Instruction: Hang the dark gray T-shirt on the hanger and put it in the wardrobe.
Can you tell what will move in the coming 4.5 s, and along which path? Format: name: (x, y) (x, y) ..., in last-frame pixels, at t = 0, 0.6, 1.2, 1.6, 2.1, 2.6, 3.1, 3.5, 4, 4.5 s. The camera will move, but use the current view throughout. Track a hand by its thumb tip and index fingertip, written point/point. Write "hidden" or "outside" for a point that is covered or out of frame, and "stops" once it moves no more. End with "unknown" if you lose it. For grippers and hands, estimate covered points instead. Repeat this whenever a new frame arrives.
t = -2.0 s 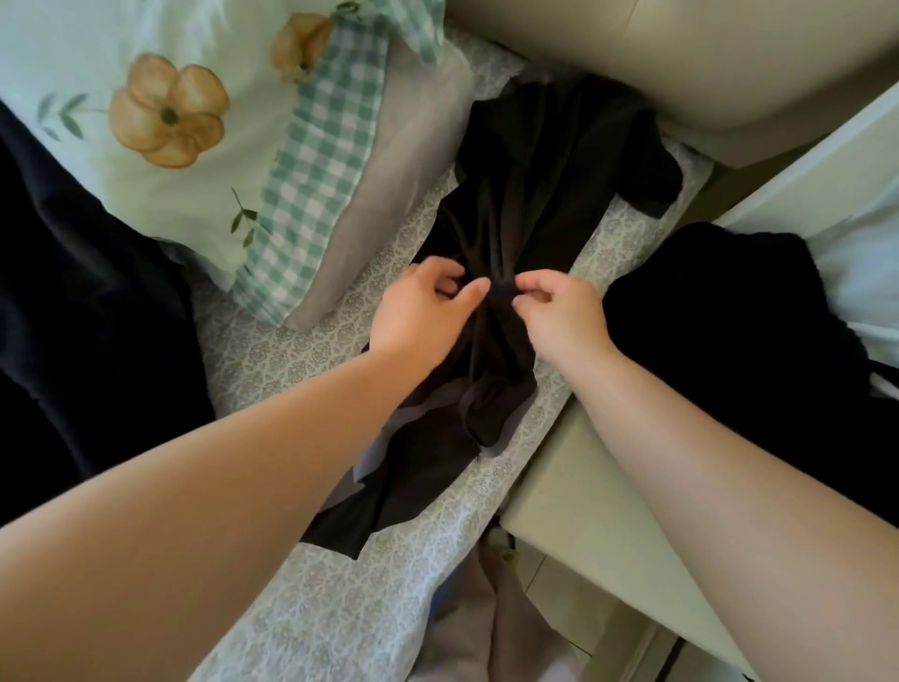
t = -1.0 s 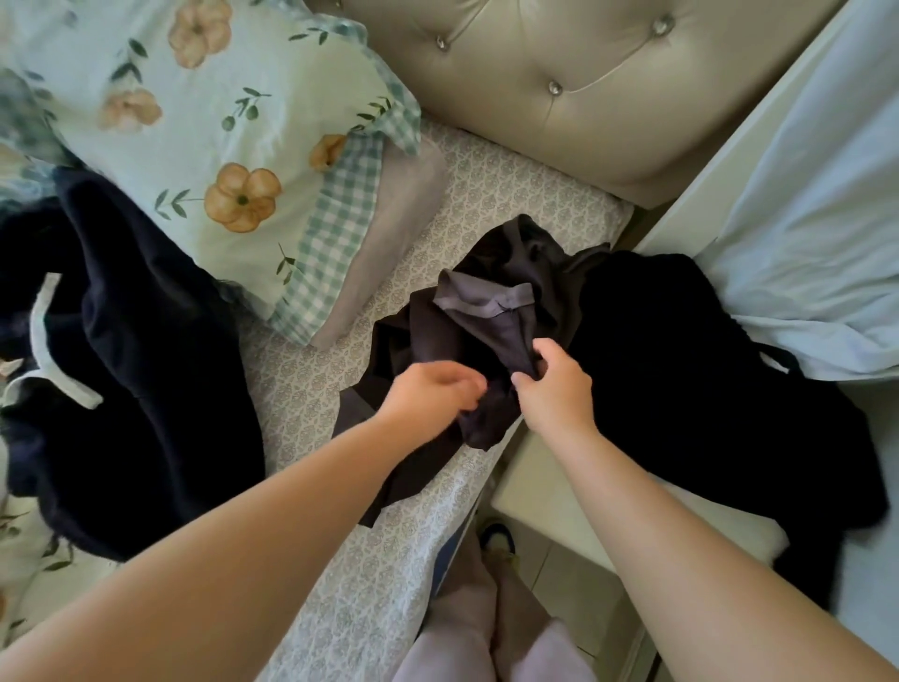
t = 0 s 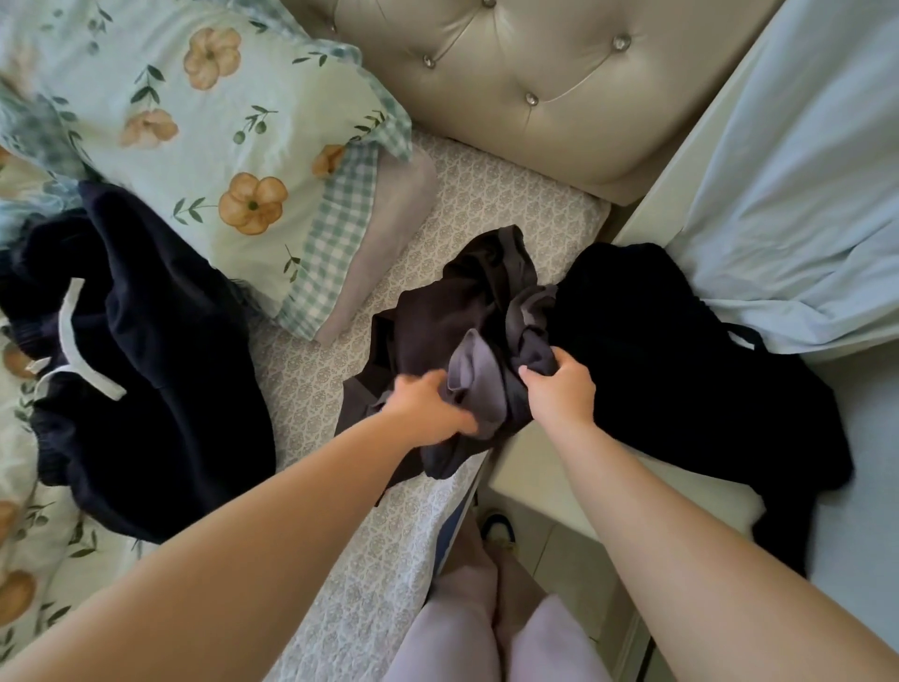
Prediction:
dark gray T-shirt: (457, 345) (452, 336) (485, 399) (514, 419) (562, 467) (670, 613) outside hidden hidden hidden
left hand: (475, 419)/(450, 376) (492, 395)/(492, 341) (478, 373)/(478, 341) (532, 375)/(533, 365) (642, 347)/(637, 331) (622, 440)/(583, 435) unknown
right hand: (526, 364)/(528, 355) (511, 360)/(512, 380) (546, 375)/(522, 346) (622, 393)/(580, 382) (658, 357)/(685, 395) outside unknown

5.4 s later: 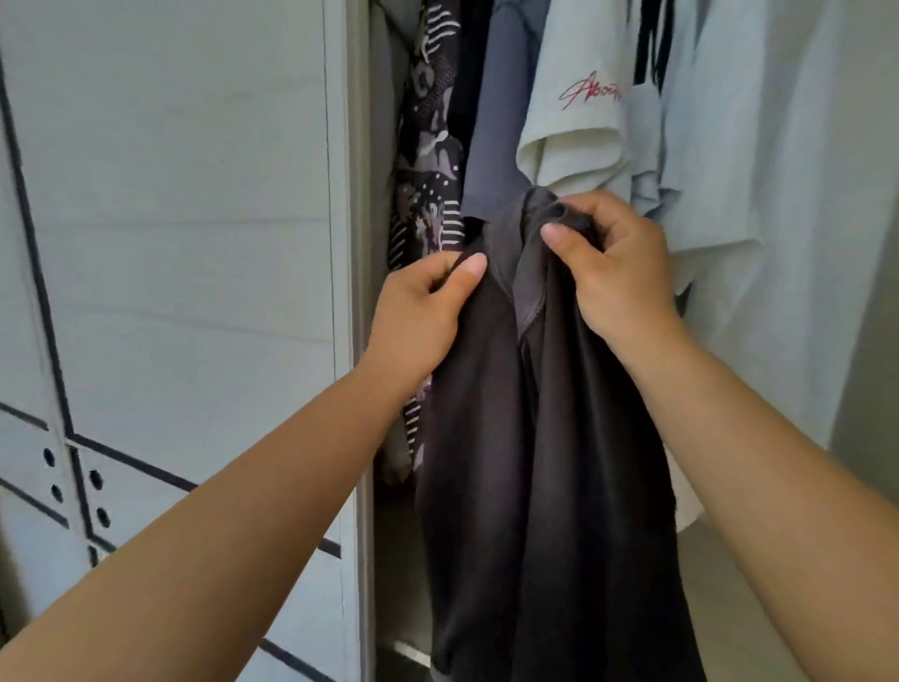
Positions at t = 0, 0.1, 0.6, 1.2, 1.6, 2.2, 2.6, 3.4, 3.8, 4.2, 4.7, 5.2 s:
dark gray T-shirt: (548, 464) (583, 463) (672, 410) (866, 324) outside (864, 210) (827, 185) (827, 170) (834, 206) (832, 313) (870, 476) (704, 641)
pink wire hanger: hidden hidden hidden outside outside outside outside outside outside outside (825, 237) (621, 361)
left hand: (482, 255)/(484, 297) (520, 247)/(524, 279) (708, 215)/(706, 219) outside outside outside (849, 33)/outside (839, 38)/(855, 5) (865, 74)/(859, 46) (869, 147)/(875, 147) (847, 321)/(865, 318) (626, 445)/(627, 433)
right hand: (540, 222)/(542, 204) (572, 233)/(590, 206) (692, 208)/(700, 181) outside outside outside outside outside outside outside outside/(876, 347) (705, 344)/(695, 343)

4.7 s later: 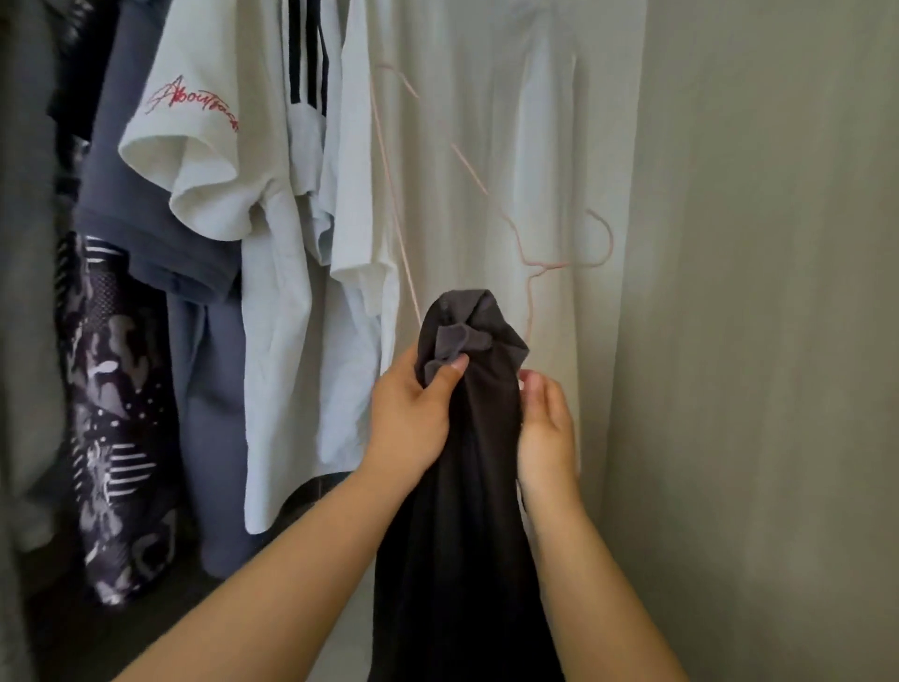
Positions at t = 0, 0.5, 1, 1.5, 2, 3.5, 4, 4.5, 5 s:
dark gray T-shirt: (464, 506) outside outside outside outside outside outside outside outside
pink wire hanger: (478, 267) (253, 401) outside outside (68, 670) outside outside outside outside
left hand: (457, 349)/(464, 346) (219, 502)/(216, 488) outside outside outside outside outside outside outside
right hand: (532, 372)/(508, 371) (316, 379)/(286, 379) outside outside (60, 653)/(42, 662) (124, 649)/outside (21, 678)/outside outside (24, 668)/outside

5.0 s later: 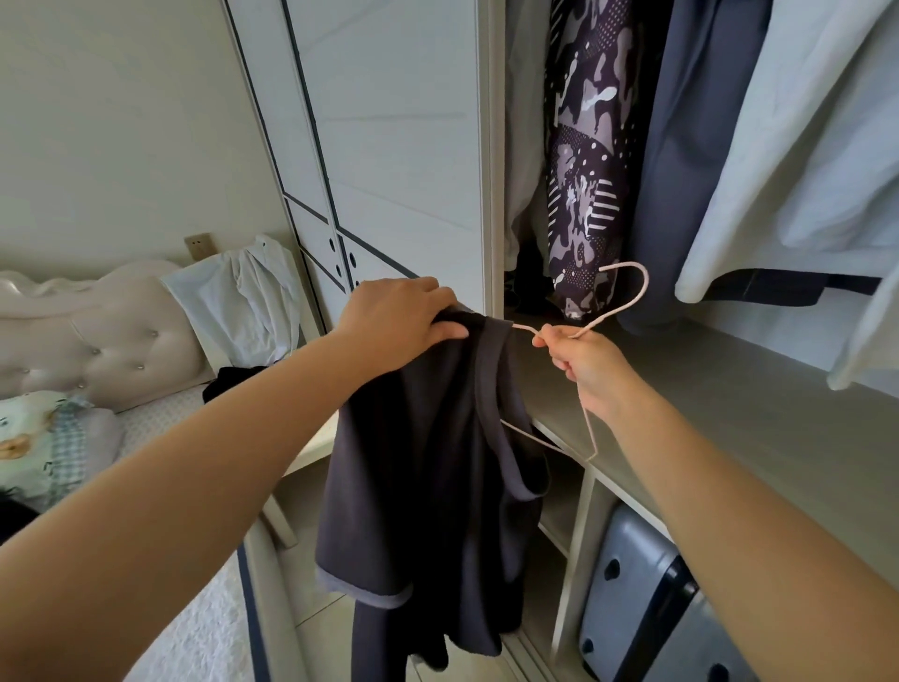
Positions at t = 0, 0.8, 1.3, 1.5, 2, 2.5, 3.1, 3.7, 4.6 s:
dark gray T-shirt: (428, 485) (438, 500) (434, 505) (423, 497) (426, 514) (452, 519) (462, 515) (481, 532) (486, 506)
pink wire hanger: (523, 373) (510, 380) (512, 340) (509, 333) (454, 364) (440, 394) (480, 375) (494, 377) (510, 365)
left hand: (470, 320)/(456, 295) (474, 330)/(468, 344) (448, 307)/(446, 326) (443, 305)/(446, 325) (389, 342)/(381, 357) (373, 373)/(372, 377) (420, 366)/(417, 382) (427, 347)/(414, 377) (417, 341)/(415, 352)
right hand: (542, 326)/(530, 343) (512, 317)/(500, 309) (531, 427)/(545, 451) (515, 441)/(521, 450) (543, 430)/(529, 420) (586, 393)/(588, 393) (546, 355)/(555, 370) (520, 339)/(506, 347) (550, 325)/(539, 341)

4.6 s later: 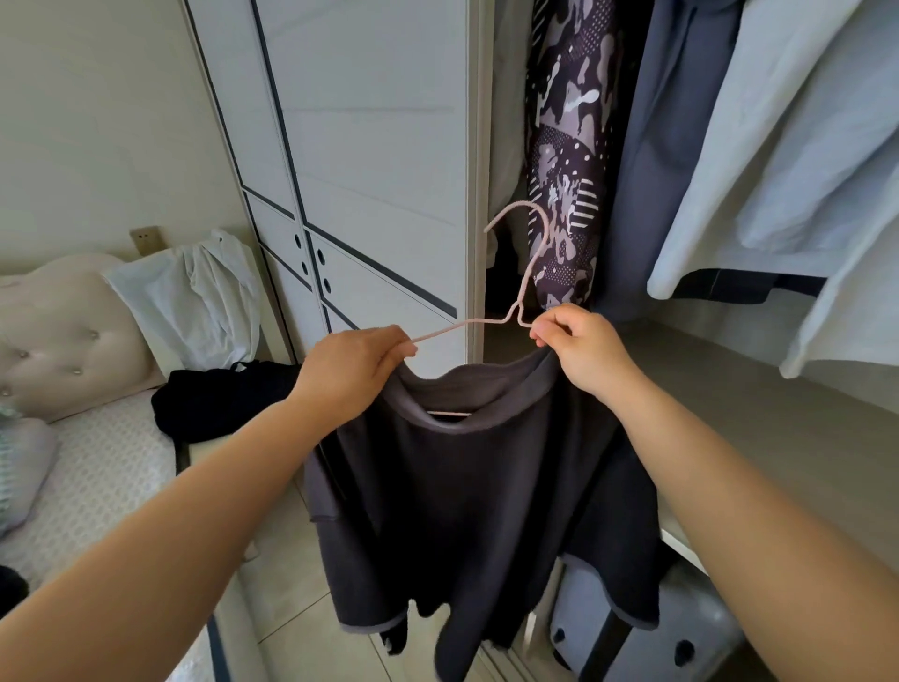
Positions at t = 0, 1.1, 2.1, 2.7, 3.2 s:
dark gray T-shirt: (478, 499) (459, 491) (491, 467) (813, 232) hidden
pink wire hanger: (499, 359) (461, 325) (524, 284) outside hidden
left hand: (406, 335)/(403, 347) (366, 300)/(374, 317) (453, 242)/(462, 260) outside unknown
right hand: (536, 319)/(526, 335) (598, 348)/(595, 357) (622, 300)/(619, 306) outside unknown

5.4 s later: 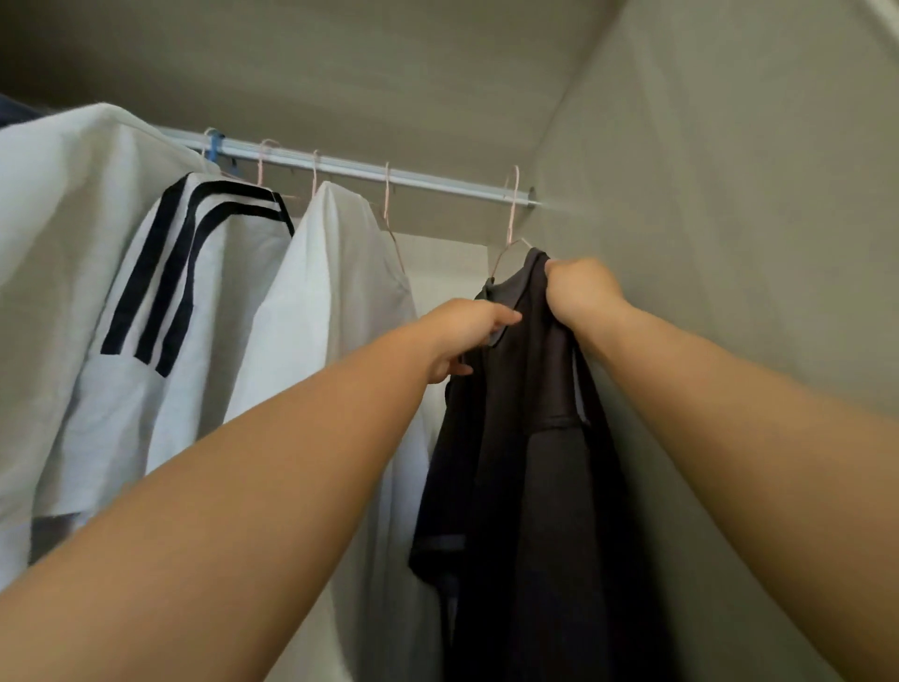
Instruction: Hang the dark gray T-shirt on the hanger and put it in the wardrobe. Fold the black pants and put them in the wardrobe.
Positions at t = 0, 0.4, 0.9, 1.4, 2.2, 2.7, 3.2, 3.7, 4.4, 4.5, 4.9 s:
dark gray T-shirt: (534, 485) (529, 427) (513, 429) (509, 445) (468, 510) (525, 588) hidden hidden hidden hidden hidden
pink wire hanger: (511, 260) (495, 228) (490, 247) (481, 252) (490, 253) (490, 253) hidden hidden hidden hidden hidden
left hand: (516, 314)/(509, 317) (551, 336)/(532, 349) (504, 305)/(503, 324) (483, 377)/(486, 383) (458, 426)/(415, 319) outside/(144, 662) unknown
right hand: (568, 271)/(560, 272) (546, 232)/(539, 233) (529, 249)/(523, 252) (507, 248)/(502, 258) (423, 317)/(430, 299) (317, 592)/(373, 491) unknown

